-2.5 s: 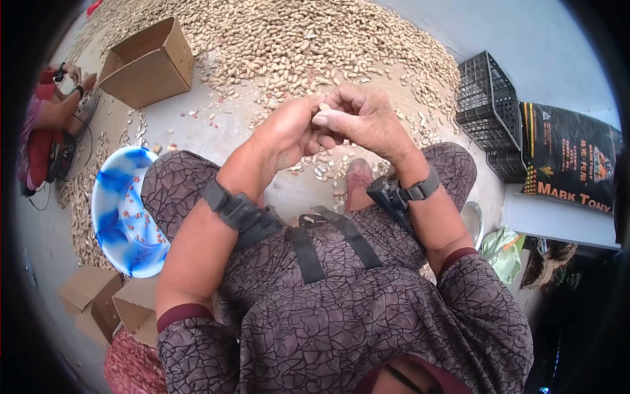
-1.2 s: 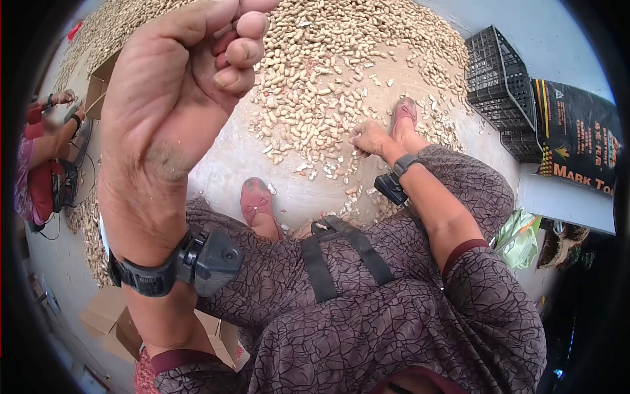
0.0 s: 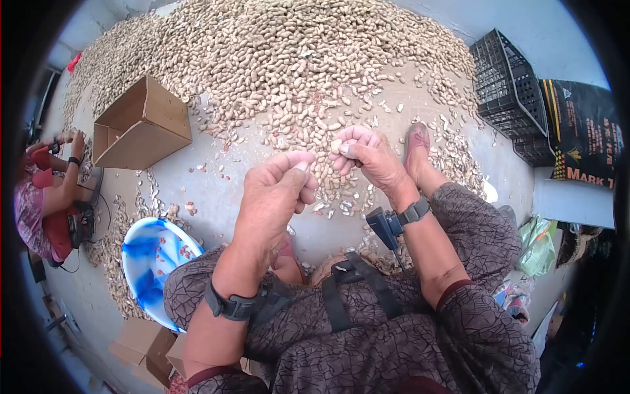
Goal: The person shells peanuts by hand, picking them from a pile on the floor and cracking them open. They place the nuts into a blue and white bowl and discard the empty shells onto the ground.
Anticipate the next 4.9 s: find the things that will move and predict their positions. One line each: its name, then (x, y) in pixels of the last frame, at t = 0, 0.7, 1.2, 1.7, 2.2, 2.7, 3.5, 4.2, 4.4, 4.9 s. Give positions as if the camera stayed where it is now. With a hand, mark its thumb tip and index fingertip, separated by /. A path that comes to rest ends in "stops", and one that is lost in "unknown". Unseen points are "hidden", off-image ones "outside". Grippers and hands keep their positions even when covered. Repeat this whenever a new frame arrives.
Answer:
peanut pod: (337, 147) (336, 178) (331, 193) (337, 196) (332, 175) (391, 186) hidden hidden hidden hidden
left hand: (304, 164)/(316, 161) (329, 181)/(345, 170) (344, 192)/(358, 173) (332, 188)/(356, 191) (321, 168)/(339, 151) (357, 173)/(372, 170) (330, 159)/(345, 160) (321, 151)/(332, 156) (324, 146)/(335, 151) (325, 148)/(338, 152)
right hand: (344, 144)/(335, 145) (342, 187)/(328, 160) (341, 200)/(323, 185) (342, 200)/(326, 187) (342, 179)/(328, 184) (410, 183)/(397, 178) (462, 120)/(464, 124) (403, 169)/(401, 167) (403, 166)/(401, 170) (407, 163)/(406, 164)

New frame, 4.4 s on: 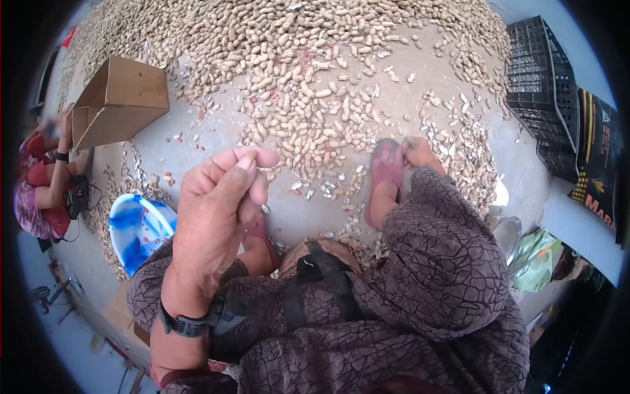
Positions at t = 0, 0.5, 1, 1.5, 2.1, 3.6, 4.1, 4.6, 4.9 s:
peanut pod: hidden hidden hidden hidden (327, 153) (176, 299) (182, 336) (195, 286) (206, 292)
left hand: (249, 158)/(272, 159) (259, 155)/(282, 157) (256, 142)/(276, 147) (240, 167)/(264, 168) (266, 253)/(274, 138) (181, 334)/(212, 225) (197, 344)/(222, 284) (208, 354)/(240, 306) (177, 287)/(243, 247)
right hand: (406, 147)/(403, 151) (411, 145)/(408, 147) (335, 147)/(337, 142) (346, 130)/(348, 132) (361, 96)/(323, 132) (169, 350)/(143, 268) (161, 380)/(161, 323) (189, 290)/(213, 259) (200, 287)/(220, 242)

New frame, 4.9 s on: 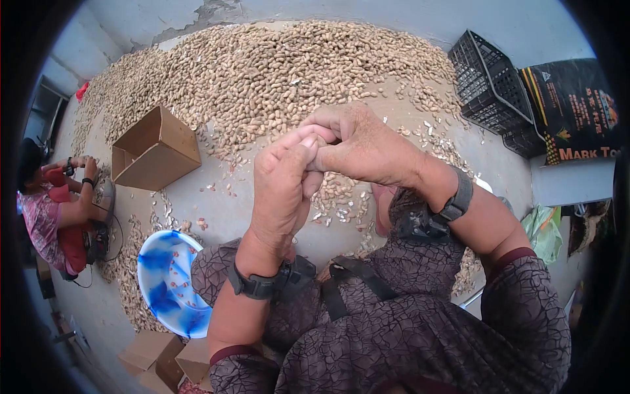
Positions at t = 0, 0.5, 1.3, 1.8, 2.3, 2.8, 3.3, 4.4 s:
left hand: (313, 137)/(333, 133) (323, 145)/(341, 126) (318, 169)/(331, 170) (346, 161)/(355, 163) unknown
right hand: (312, 155)/(315, 149) (339, 146)/(324, 140) (405, 147)/(404, 149) (386, 171)/(387, 174) (385, 174)/(385, 176) (396, 181)/(393, 177) (396, 151)/(398, 147) (383, 122)/(387, 119)

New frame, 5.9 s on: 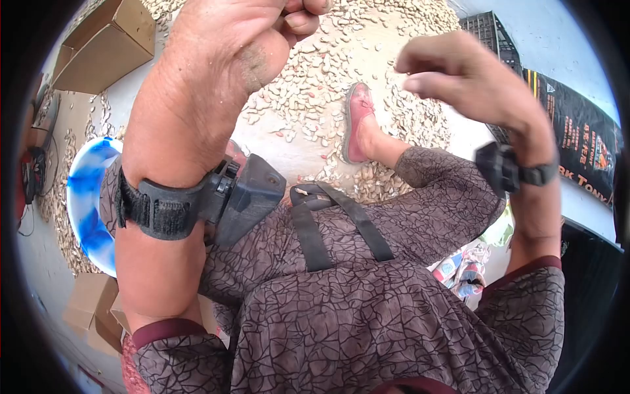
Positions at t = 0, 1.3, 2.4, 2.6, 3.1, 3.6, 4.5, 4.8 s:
peanut pod: hidden (327, 63) (329, 61) (327, 49) (318, 37) (306, 34) hidden hidden
left hand: outside (298, 14)/(313, 28) (333, 51)/(332, 70) (327, 35)/(324, 53) (324, 22)/(329, 43) (296, 14)/(312, 37) outside outside/(282, 0)
right hand: (411, 84)/(411, 76) (328, 64)/(324, 61) (336, 73)/(338, 74) (330, 59)/(334, 58) (331, 48)/(328, 41) (319, 42)/(311, 28) (352, 69)/(346, 69) (325, 81)/(324, 83)

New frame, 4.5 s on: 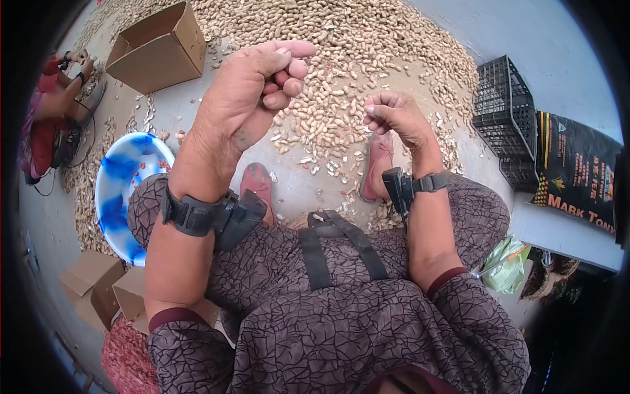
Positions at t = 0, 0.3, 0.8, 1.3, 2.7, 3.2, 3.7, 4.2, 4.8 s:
handful of red peanut kernels: (277, 82) (281, 85) (285, 71) hidden hidden hidden hidden hidden hidden
peanut pod: hidden hidden hidden (343, 115) (339, 91) (349, 114) (349, 93) (331, 101) (324, 107)
left hand: (291, 47)/(309, 49) (297, 45)/(315, 52) (298, 37)/(312, 49) (299, 45)/(313, 55) (337, 92)/(352, 81) (352, 128)/(366, 100) (342, 96)/(360, 99) (321, 85)/(335, 81) (316, 100)/(328, 113)
right hand: (367, 111)/(362, 110) (348, 123)/(347, 125) (339, 133)/(340, 124) (342, 116)/(340, 118) (353, 85)/(347, 76) (351, 110)/(325, 108) (366, 90)/(342, 114) (346, 97)/(334, 109) (330, 126)/(338, 118)

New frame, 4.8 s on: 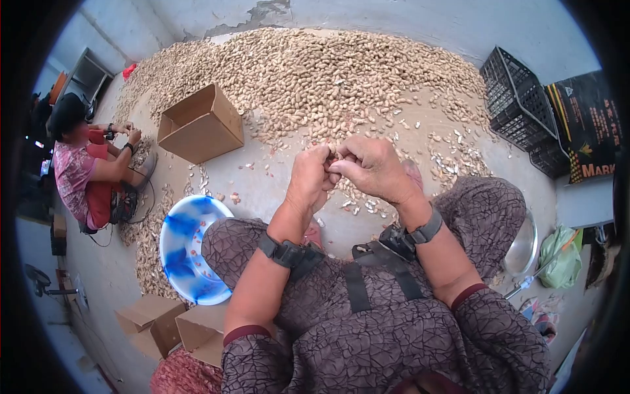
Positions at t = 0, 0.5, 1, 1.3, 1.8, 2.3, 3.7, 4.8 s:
peanut pod: (333, 154) (340, 155) (342, 158) (351, 157) (374, 159) hidden hidden hidden
left hand: (327, 150)/(337, 158) (342, 155)/(347, 161) (347, 171)/(354, 175) (355, 166)/(361, 172) (368, 172)/(375, 180) (359, 156)/(369, 167) (339, 148)/(347, 156) (344, 148)/(352, 164)
right hand: (339, 166)/(344, 159) (343, 161)/(351, 159) (347, 173)/(349, 160) (354, 166)/(356, 159) (378, 165)/(381, 166) (405, 172)/(411, 172) (352, 153)/(350, 152) (353, 151)/(354, 158)

